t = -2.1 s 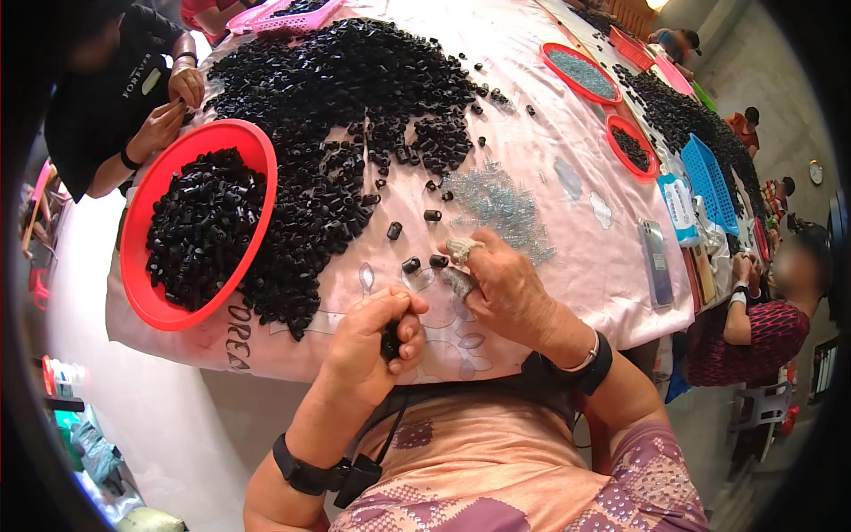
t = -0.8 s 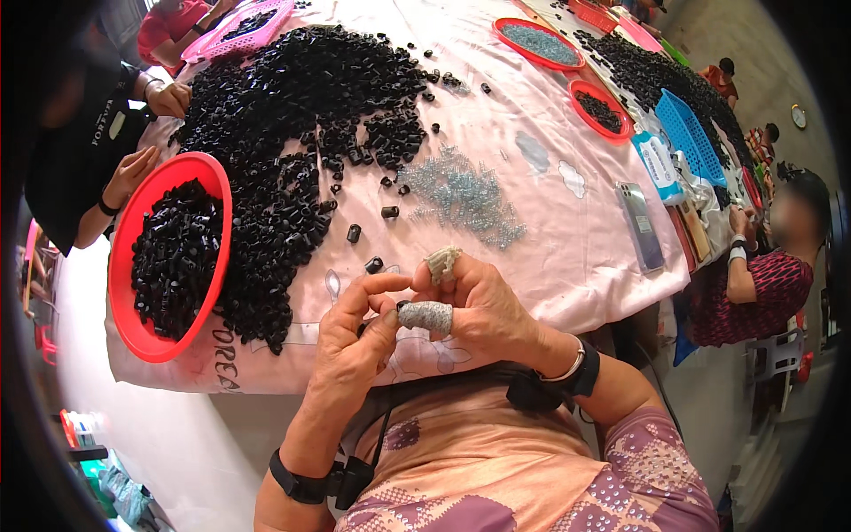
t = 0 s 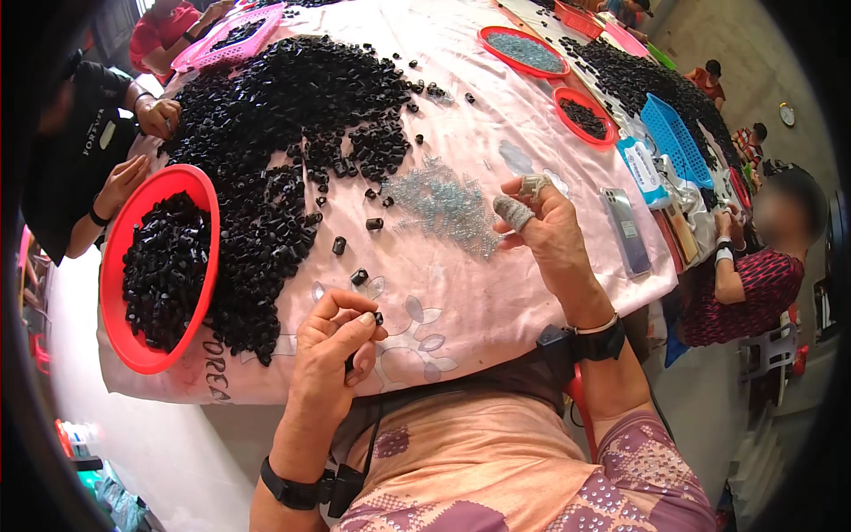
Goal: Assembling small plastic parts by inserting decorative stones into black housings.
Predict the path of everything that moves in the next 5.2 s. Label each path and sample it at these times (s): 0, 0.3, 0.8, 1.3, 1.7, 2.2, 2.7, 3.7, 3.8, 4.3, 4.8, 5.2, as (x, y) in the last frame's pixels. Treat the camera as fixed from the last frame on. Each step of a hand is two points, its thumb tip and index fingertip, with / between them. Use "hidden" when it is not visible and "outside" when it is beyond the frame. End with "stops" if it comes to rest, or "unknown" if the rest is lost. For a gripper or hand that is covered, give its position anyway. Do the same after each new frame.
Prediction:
black plastic housing: (378, 318) (382, 318) (385, 320) (376, 312) (383, 314) (385, 320) (391, 315) (387, 313) (387, 312) (425, 354) (450, 410) (469, 439)
left hand: (369, 315)/(371, 309) (377, 320)/(381, 305) (376, 315)/(386, 316) (366, 313)/(381, 307) (373, 314)/(386, 312) (379, 322)/(389, 315) (384, 318)/(395, 316) (382, 316)/(390, 311) (381, 315)/(390, 309) (420, 354)/(432, 349) (446, 412)/(462, 410) (465, 444)/(479, 439)
right hand: (498, 205)/(501, 194) (483, 211)/(479, 192) (476, 214)/(473, 195) (458, 233)/(459, 211) (448, 244)/(440, 231) (432, 265)/(434, 263) (434, 282)/(426, 260) (413, 313)/(387, 300) (415, 310)/(388, 299) (415, 293)/(392, 282) (360, 259)/(350, 247) (284, 368)/(265, 363)

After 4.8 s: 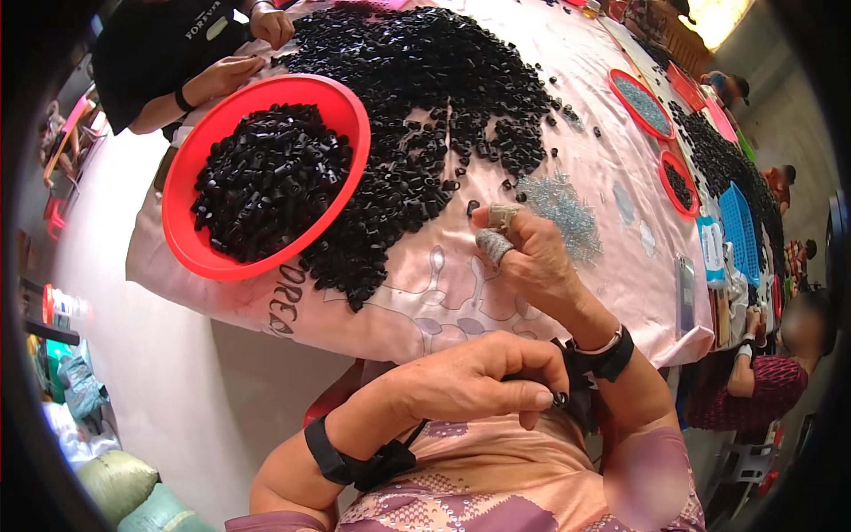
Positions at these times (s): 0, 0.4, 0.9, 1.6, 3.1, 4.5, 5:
black plastic housing: (558, 399) (568, 428) (559, 402) (556, 389) (533, 332) (515, 318) (513, 318)
small black plastic insert: hidden hidden hidden hidden (524, 278) (520, 310) (514, 309)
bunch of small black inserts: (356, 287) (348, 286) (416, 257) stops
left hand: (557, 400)/(558, 403) (564, 432)/(566, 432) (562, 404)/(558, 407) (557, 394)/(555, 394) (530, 332)/(533, 331) (516, 318)/(516, 315) (515, 313)/(519, 307)
right hand: (482, 239)/(474, 224) (368, 320)/(351, 308) (467, 270)/(447, 255) (468, 270)/(465, 258) (530, 289)/(531, 272) (526, 313)/(522, 301) (520, 313)/(514, 298)

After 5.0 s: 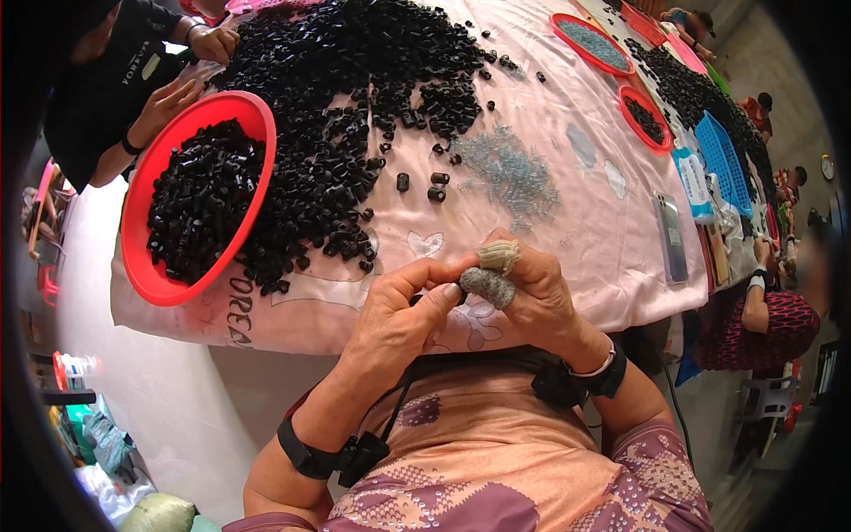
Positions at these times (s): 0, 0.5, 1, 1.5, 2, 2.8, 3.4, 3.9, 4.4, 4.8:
black plastic housing: (436, 194) (436, 194) (436, 194) (436, 194) (436, 194) (436, 194) (437, 195) (455, 241) (467, 287) (462, 288)
handful of black plastic parts: hidden hidden (412, 295) (418, 304) (421, 306) (482, 362) (457, 358) (425, 326) hidden hidden
left hand: (459, 287)/(467, 278) (451, 275)/(466, 278) (457, 284)/(464, 285) (462, 296)/(465, 303) (464, 304)/(467, 307) (503, 327)/(502, 346) (488, 307)/(497, 326) (445, 271)/(454, 289) (459, 279)/(461, 283) (455, 291)/(458, 288)
right hand: (466, 285)/(457, 270) (467, 310)/(459, 267) (475, 313)/(482, 286) (468, 315)/(494, 288) (466, 325)/(492, 305) (512, 292)/(523, 282) (465, 216)/(454, 192) (464, 262)/(471, 200) (476, 293)/(480, 216) (557, 214)/(565, 177)

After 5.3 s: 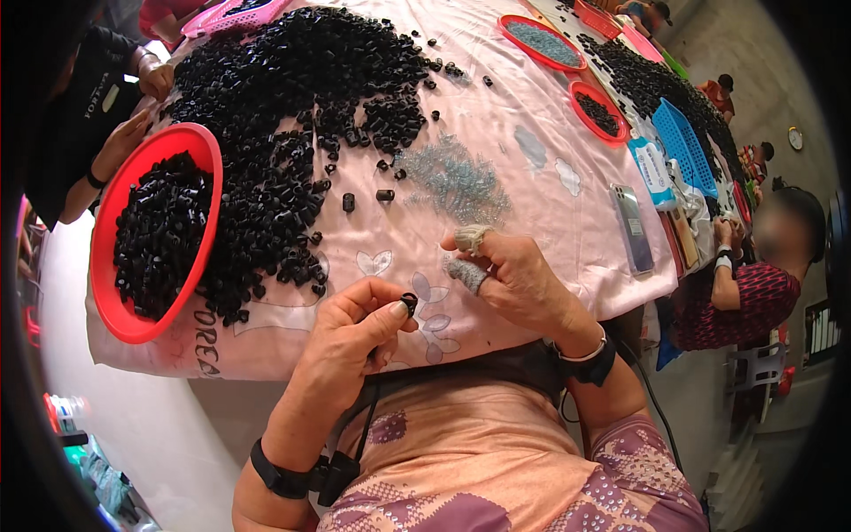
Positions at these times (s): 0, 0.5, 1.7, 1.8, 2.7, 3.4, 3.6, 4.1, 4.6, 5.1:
black plastic housing: (408, 302) (402, 299) (418, 310) (417, 310) (409, 304) (405, 300) (427, 317) (469, 456) (468, 426) (464, 398)
handful of black plastic parts: hidden hidden hidden hidden hidden hidden hidden (444, 414) (435, 395) (428, 377)
small black plastic insert: hidden hidden hidden hidden hidden hidden hidden (322, 290) (396, 259) (396, 261)
left hand: (403, 304)/(407, 303) (396, 301)/(401, 300) (414, 309)/(416, 306) (414, 309)/(416, 306) (407, 303)/(411, 298) (405, 302)/(412, 293) (428, 317)/(437, 309) (486, 450)/(493, 444) (481, 423)/(486, 419) (471, 397)/(472, 395)
right hand: (462, 263)/(455, 245) (460, 254)/(454, 233) (417, 282)/(407, 279) (417, 283)/(406, 279) (425, 304)/(411, 289) (430, 298)/(412, 281) (445, 269)/(431, 256) (351, 301)/(334, 282) (417, 270)/(407, 242) (404, 272)/(397, 252)

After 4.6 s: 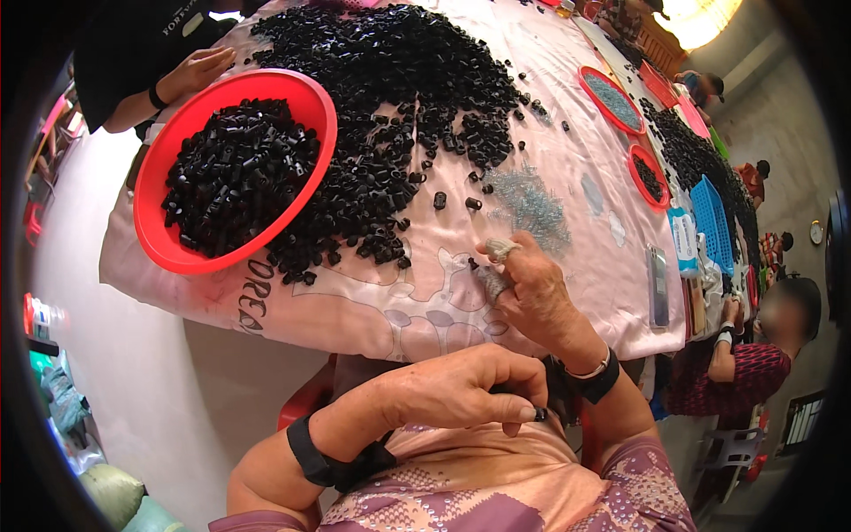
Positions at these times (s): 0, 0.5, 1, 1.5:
black plastic housing: (540, 414) (532, 392) (523, 377) (489, 302)
handful of black plastic parts: (499, 388) (491, 373) (481, 360) hidden
small black plastic insert: (472, 263) (469, 265) (481, 258) (505, 254)
left hand: (538, 418)/(535, 418) (529, 395)/(524, 396) (523, 376)/(521, 378) (485, 302)/(488, 304)
right hand: (488, 277)/(486, 251) (473, 277)/(472, 258) (490, 272)/(491, 251) (510, 263)/(510, 250)

